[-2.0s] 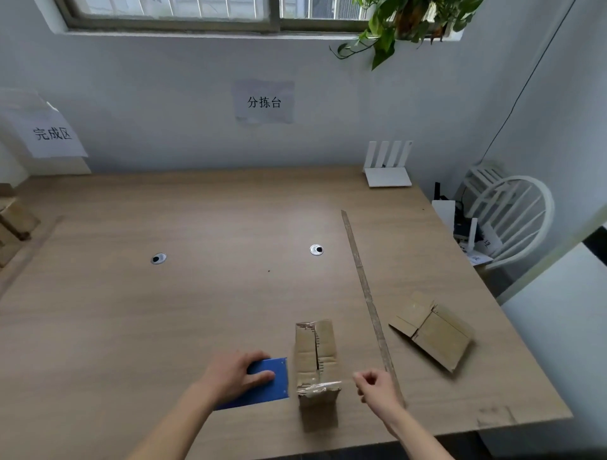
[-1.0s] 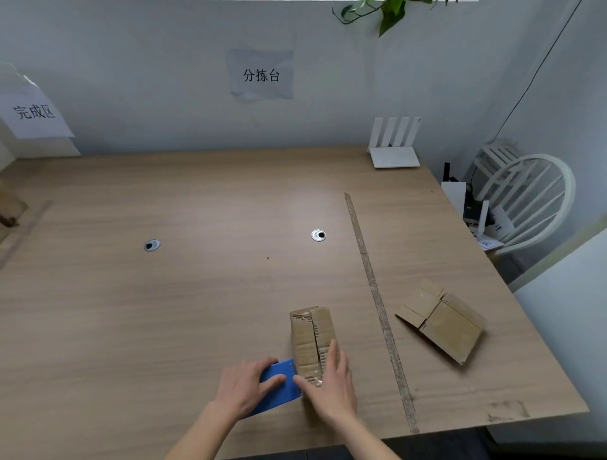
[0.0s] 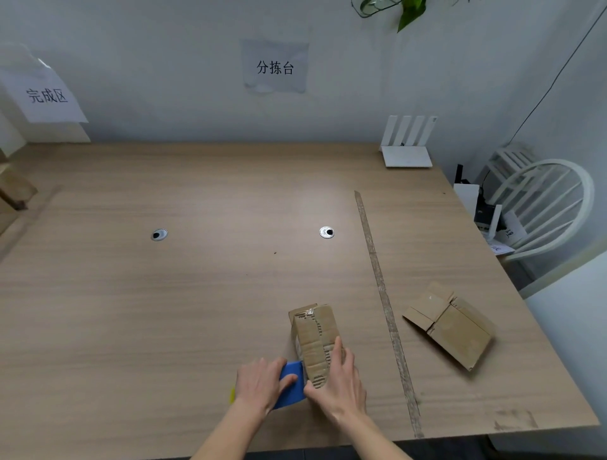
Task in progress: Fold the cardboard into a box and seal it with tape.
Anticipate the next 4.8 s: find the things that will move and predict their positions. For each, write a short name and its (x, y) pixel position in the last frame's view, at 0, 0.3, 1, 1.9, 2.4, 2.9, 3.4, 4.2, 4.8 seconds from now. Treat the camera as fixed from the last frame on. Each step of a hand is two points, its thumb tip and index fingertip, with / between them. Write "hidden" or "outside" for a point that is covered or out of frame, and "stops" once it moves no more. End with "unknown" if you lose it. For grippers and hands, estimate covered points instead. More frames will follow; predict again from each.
brown cardboard box with printed seam: (316, 343) (315, 346) (319, 335) (325, 323) stops
blue tape dispenser: (277, 385) (279, 390) (250, 370) (237, 357) (240, 359) (259, 346) (257, 321) (285, 348) (287, 350)
left hand: (297, 371)/(282, 364) (297, 376)/(285, 364) (263, 367)/(257, 341) (326, 349)/(322, 318) (271, 368)/(254, 334) (278, 362)/(271, 327) (269, 329)/(269, 290) (304, 337)/(295, 325) (298, 340)/(287, 332)
right hand: (304, 383)/(341, 333) (308, 390)/(340, 335) (333, 369)/(341, 316) (334, 339)/(335, 310) (340, 337)/(343, 311) (309, 341)/(299, 329) (288, 316)/(286, 307) (371, 344)/(371, 349) (351, 343)/(349, 340)

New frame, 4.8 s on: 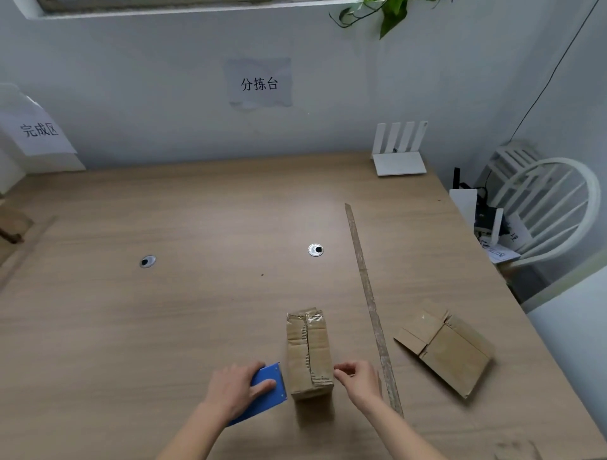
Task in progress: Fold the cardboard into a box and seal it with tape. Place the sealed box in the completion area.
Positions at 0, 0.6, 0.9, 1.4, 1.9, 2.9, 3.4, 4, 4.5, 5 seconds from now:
brown cardboard box with printed seam: (309, 353) (303, 349) (299, 350) (298, 352) (299, 354) (304, 258) (289, 200) outside outside outside
blue tape dispenser: (256, 394) (251, 399) (246, 407) (246, 408) (258, 391) (241, 388) stops
left hand: (274, 376)/(265, 365) (268, 383)/(264, 364) (265, 388)/(267, 371) (265, 389)/(263, 373) (268, 381)/(258, 361) (295, 292)/(292, 272) (289, 225)/(226, 185) outside outside outside
right hand: (333, 374)/(332, 371) (288, 380)/(332, 340) (290, 384)/(330, 338) (289, 385)/(327, 338) (286, 393)/(328, 341) (306, 250)/(320, 263) (334, 221)/(342, 162) outside outside outside

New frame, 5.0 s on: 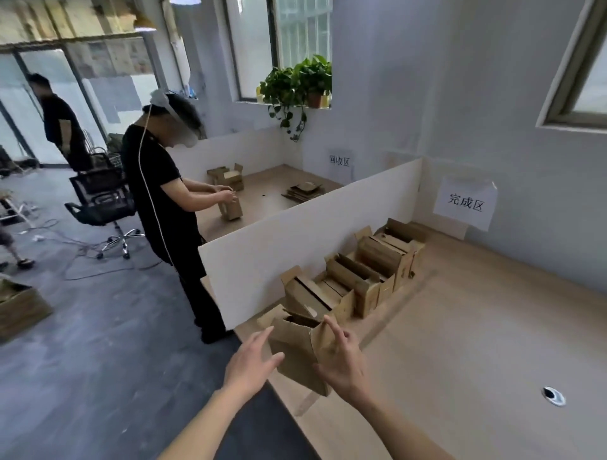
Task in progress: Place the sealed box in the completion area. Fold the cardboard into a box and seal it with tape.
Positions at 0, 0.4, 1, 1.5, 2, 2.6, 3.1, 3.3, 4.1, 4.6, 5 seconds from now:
brown cardboard box with printed seam: (300, 349) (284, 317) (285, 311) (282, 306) hidden hidden hidden hidden hidden hidden hidden
left hand: (283, 350)/(271, 324) (281, 322)/(278, 311) (286, 329)/(285, 312) (292, 299)/(295, 281) (503, 275)/(505, 225) unknown
right hand: (312, 365)/(325, 316) (288, 343)/(296, 307) (292, 339)/(306, 311) (305, 314)/(321, 290) (538, 296)/(604, 249) unknown

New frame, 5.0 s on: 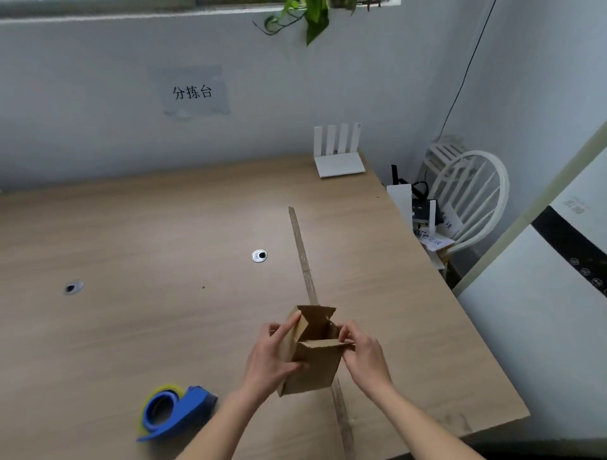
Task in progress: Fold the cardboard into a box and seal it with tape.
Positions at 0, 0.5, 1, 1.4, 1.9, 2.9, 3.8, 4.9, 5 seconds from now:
blue tape dispenser: (176, 411) (176, 411) (176, 411) (176, 411) (176, 411) (188, 402) (248, 374) (251, 364) (251, 365)
small plain cardboard box: (312, 352) (284, 368) (279, 374) (277, 376) (281, 377) (265, 377) (292, 368) stops
left hand: (308, 364)/(298, 312) (274, 387)/(266, 344) (265, 401)/(257, 356) (272, 388)/(268, 360) (269, 377)/(269, 357) (194, 405)/(185, 377) (271, 364)/(268, 348) (274, 352)/(261, 341) (274, 353)/(261, 341)
right hand: (346, 346)/(341, 343) (310, 391)/(302, 385) (302, 397)/(301, 393) (289, 393)/(292, 387) (299, 375)/(301, 361) (287, 376)/(289, 356) (287, 358)/(276, 351) (327, 356)/(326, 360) (328, 351)/(327, 357)

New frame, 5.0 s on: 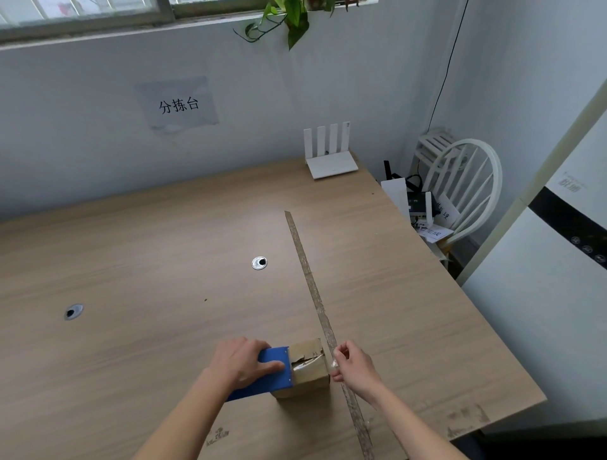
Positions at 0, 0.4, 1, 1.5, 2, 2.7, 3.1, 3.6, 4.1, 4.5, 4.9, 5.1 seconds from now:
blue tape dispenser: (261, 373) (261, 371) (259, 376) (235, 385) (228, 396) (234, 382) (235, 378) (223, 404) (220, 423) (229, 400) (227, 385) (224, 399)
small plain cardboard box: (303, 368) (303, 368) (303, 368) (298, 369) (293, 374) (288, 365) (289, 365) (305, 364) (303, 374) stops
left hand: (283, 358)/(269, 348) (283, 356)/(267, 347) (280, 361)/(267, 348) (256, 365)/(243, 358) (249, 378)/(240, 365) (251, 369)/(243, 359) (250, 365)/(239, 353) (246, 403)/(231, 375) (238, 419)/(229, 396) (237, 410)/(240, 375) (234, 393)/(242, 353) (237, 392)/(242, 356)
right hand: (337, 352)/(337, 358) (340, 351)/(338, 352) (324, 355)/(348, 335) (309, 355)/(321, 329) (305, 361)/(314, 333) (311, 352)/(301, 334) (308, 352)/(300, 333) (310, 372)/(326, 373) (294, 395)/(299, 361) (272, 373)/(273, 349) (259, 364)/(254, 364) (275, 369)/(271, 371)

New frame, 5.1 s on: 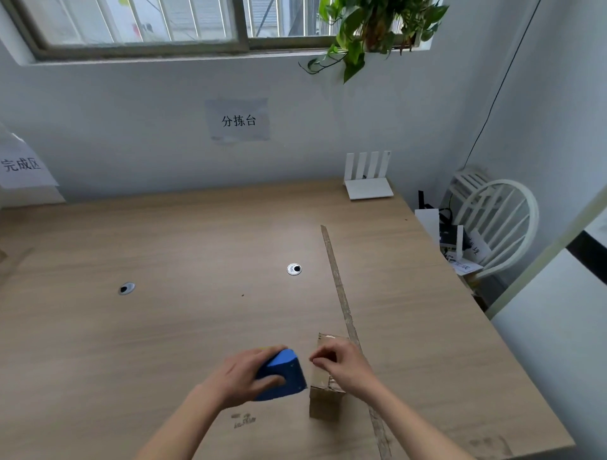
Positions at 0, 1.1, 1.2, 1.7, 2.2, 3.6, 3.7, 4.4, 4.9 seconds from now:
blue tape dispenser: (275, 375) (286, 376) (286, 376) (275, 379) (286, 369) (253, 386) (253, 386) (262, 386) (273, 376)
small plain cardboard box: (328, 378) (328, 378) (328, 378) (326, 363) (324, 361) (334, 365) stops
left hand: (282, 373)/(287, 344) (300, 370)/(290, 359) (301, 369)/(291, 357) (292, 369)/(284, 359) (297, 363)/(284, 352) (330, 388)/(322, 354) (326, 380)/(317, 350) (273, 395)/(269, 368) (276, 384)/(284, 352)
right hand: (314, 361)/(311, 362) (347, 390)/(360, 374) (352, 381)/(359, 366) (320, 375)/(347, 341) (314, 374)/(345, 339) (336, 372)/(335, 342) (335, 371)/(334, 342) (342, 366)/(339, 342) (304, 372)/(289, 366)

